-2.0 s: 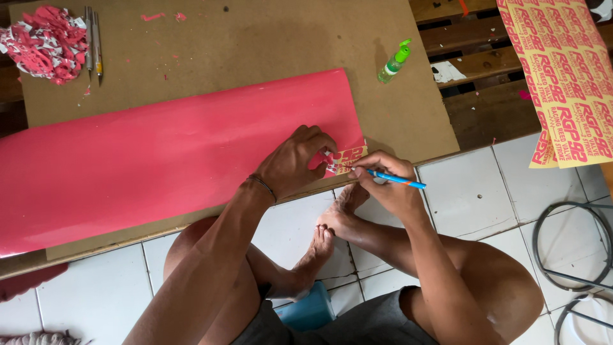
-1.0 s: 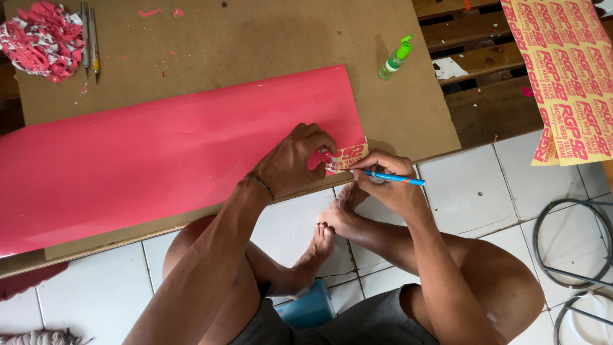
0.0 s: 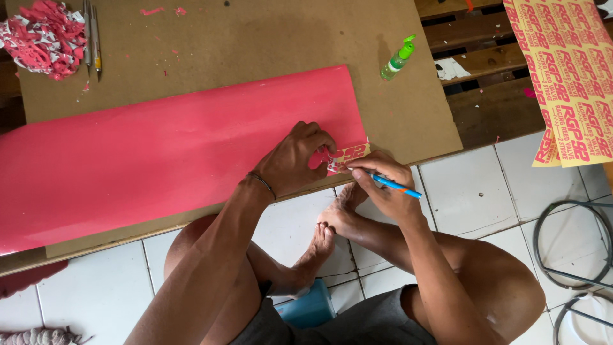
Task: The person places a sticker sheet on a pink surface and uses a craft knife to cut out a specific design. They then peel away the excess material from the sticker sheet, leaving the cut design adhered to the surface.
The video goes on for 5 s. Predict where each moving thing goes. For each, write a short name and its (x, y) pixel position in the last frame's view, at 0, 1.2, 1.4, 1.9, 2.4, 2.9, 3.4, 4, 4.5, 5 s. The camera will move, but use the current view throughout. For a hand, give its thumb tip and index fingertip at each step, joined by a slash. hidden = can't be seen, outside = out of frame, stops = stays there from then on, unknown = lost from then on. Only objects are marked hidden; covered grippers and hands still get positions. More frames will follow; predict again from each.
blue craft knife: (386, 182) (382, 184) (381, 183) (381, 183) (381, 159) (379, 156) (381, 160) (373, 162) stops
crumpled wad of pink vinyl: (326, 155) (312, 152) (312, 152) (314, 149) (313, 146) (313, 149) (307, 157) (303, 159) stops
left hand: (325, 166)/(331, 154) (312, 160)/(323, 149) (311, 160)/(321, 149) (321, 161)/(323, 149) (315, 156)/(322, 144) (316, 156)/(320, 146) (317, 163)/(313, 158) (313, 164)/(310, 160) stops
right hand: (352, 170)/(347, 166) (348, 170)/(343, 164) (348, 169)/(343, 163) (348, 169)/(344, 163) (348, 156)/(345, 155) (348, 158)/(345, 158) (350, 158)/(346, 157) (344, 161)/(341, 160) stops

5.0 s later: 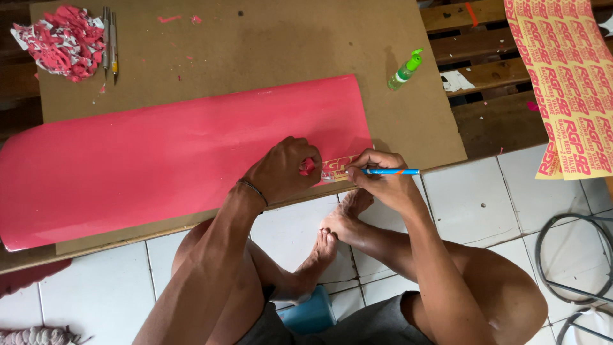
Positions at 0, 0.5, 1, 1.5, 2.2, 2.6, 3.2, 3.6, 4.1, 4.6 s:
crumpled wad of pink vinyl: (307, 167) (302, 167) (302, 166) (301, 166) (301, 166) (300, 166) (297, 164) (296, 163) (296, 165) (285, 161)
left hand: (319, 172)/(315, 170) (315, 174)/(311, 170) (317, 175)/(312, 170) (316, 175)/(311, 170) (315, 175)/(312, 170) (311, 175)/(310, 166) (307, 173)/(308, 162) (303, 173)/(307, 163) (305, 174)/(306, 166) (295, 171)/(294, 162)
right hand: (352, 172)/(350, 173) (348, 174)/(348, 174) (350, 174)/(349, 173) (351, 176)/(348, 172) (349, 175)/(346, 172) (346, 181)/(344, 176) (342, 182)/(339, 178) (344, 177)/(342, 174) (341, 175)/(339, 170) (341, 172)/(341, 166)

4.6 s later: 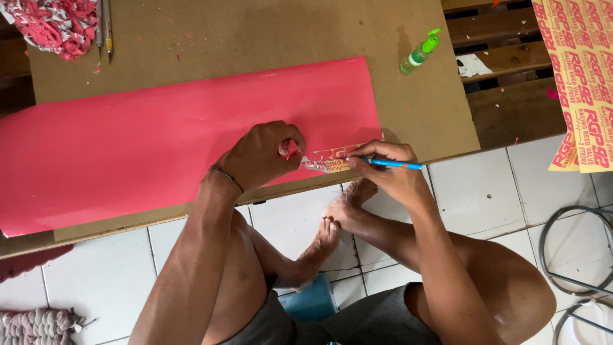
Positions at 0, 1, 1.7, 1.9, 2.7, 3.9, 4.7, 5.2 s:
blue craft knife: (384, 163) (385, 162) (386, 162) (386, 162) (326, 114) hidden (374, 163) (370, 172)
crumpled wad of pink vinyl: (289, 149) (279, 148) (295, 177) (295, 183) (266, 161) (5, 27) (16, 10) hidden
left hand: (300, 159)/(299, 150) (298, 155)/(291, 156) (318, 198)/(306, 192) (320, 204)/(306, 201) (293, 174)/(289, 159) outside/(34, 39) (42, 15)/(17, 9) outside/(0, 1)
right hand: (349, 161)/(348, 154) (351, 160)/(349, 154) (351, 160)/(349, 155) (353, 160)/(350, 154) (310, 107)/(310, 85) (394, 127)/(380, 110) (375, 176)/(356, 160) (366, 181)/(345, 170)

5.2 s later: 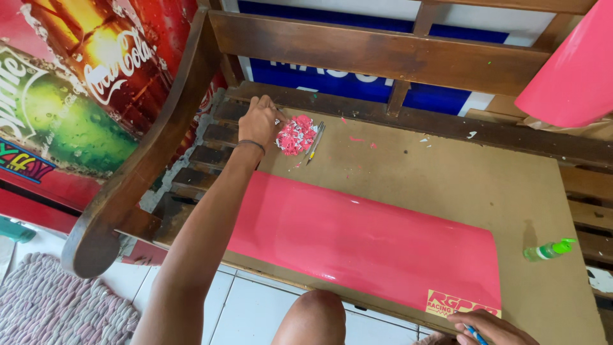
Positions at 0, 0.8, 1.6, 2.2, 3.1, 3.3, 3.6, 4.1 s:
blue craft knife: (476, 335) outside (546, 313) (550, 321) (550, 322) (551, 322) (548, 323) (544, 321)
left hand: (282, 124)/(283, 125) (296, 131)/(296, 131) (432, 285)/(442, 270) (475, 288)/(484, 275) (479, 294)/(487, 280) (480, 296)/(489, 282) (485, 293)/(494, 286) (483, 293)/(484, 291)
right hand: (469, 343)/(449, 320) (472, 323)/(463, 305) (527, 283)/(527, 266) (516, 301)/(513, 293) (516, 302)/(512, 297) (516, 303)/(512, 297) (513, 305)/(509, 298) (513, 307)/(510, 299)

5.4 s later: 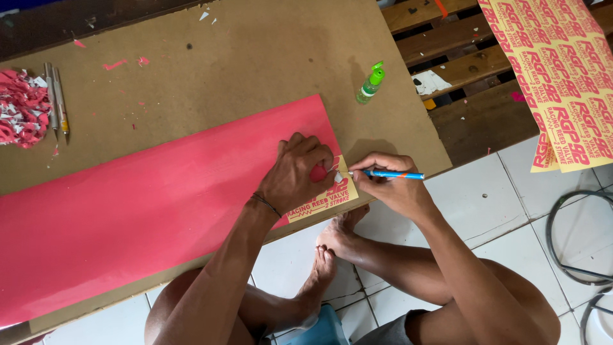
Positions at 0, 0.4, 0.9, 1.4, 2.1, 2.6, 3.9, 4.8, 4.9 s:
thin strip of pink and white vinyl: (338, 175) (336, 176) (334, 175) (330, 175) (325, 173) (326, 175) (322, 179) stops
left hand: (331, 173)/(325, 170) (330, 175)/(327, 170) (327, 172)/(327, 169) (323, 171)/(326, 166) (322, 170)/(324, 165) (321, 174)/(321, 168) (318, 175)/(317, 172) (313, 177)/(315, 173) (312, 177)/(314, 173)

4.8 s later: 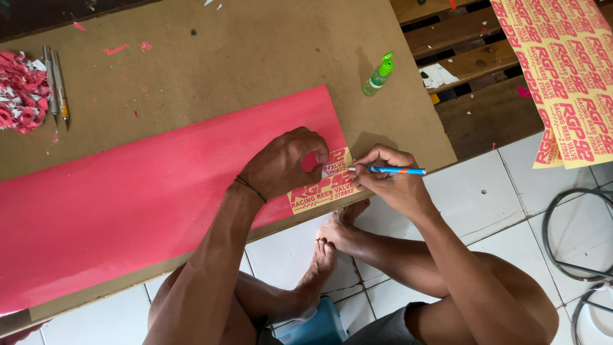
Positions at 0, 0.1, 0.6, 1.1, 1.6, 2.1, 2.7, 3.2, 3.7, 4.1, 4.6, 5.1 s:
blue craft knife: (387, 170) (388, 170) (386, 172) (386, 172) (387, 172) (376, 172) (375, 176) (380, 173) (380, 174) (380, 175) (378, 175) (375, 176)
thin strip of pink and white vinyl: (325, 172) (325, 172) (320, 171) (317, 171) (316, 171) (315, 175) (315, 174) (307, 168) (312, 167) (306, 165) (307, 171) (306, 171)
left hand: (319, 169)/(320, 165) (317, 169)/(319, 165) (313, 168)/(316, 162) (311, 169)/(313, 162) (306, 171)/(316, 159) (309, 177)/(316, 165) (310, 178)/(316, 169) (316, 178)/(312, 178) (314, 178)/(315, 168) (309, 176)/(312, 166) (312, 185)/(314, 177) (309, 181)/(311, 174)
right hand: (358, 173)/(355, 168) (359, 173)/(356, 168) (357, 175)/(355, 169) (357, 174)/(355, 170) (359, 171)/(355, 166) (348, 171)/(345, 164) (347, 175)/(344, 170) (350, 174)/(347, 170) (350, 175)/(347, 170) (350, 175)/(346, 171) (350, 176)/(347, 172) (349, 180)/(344, 176)

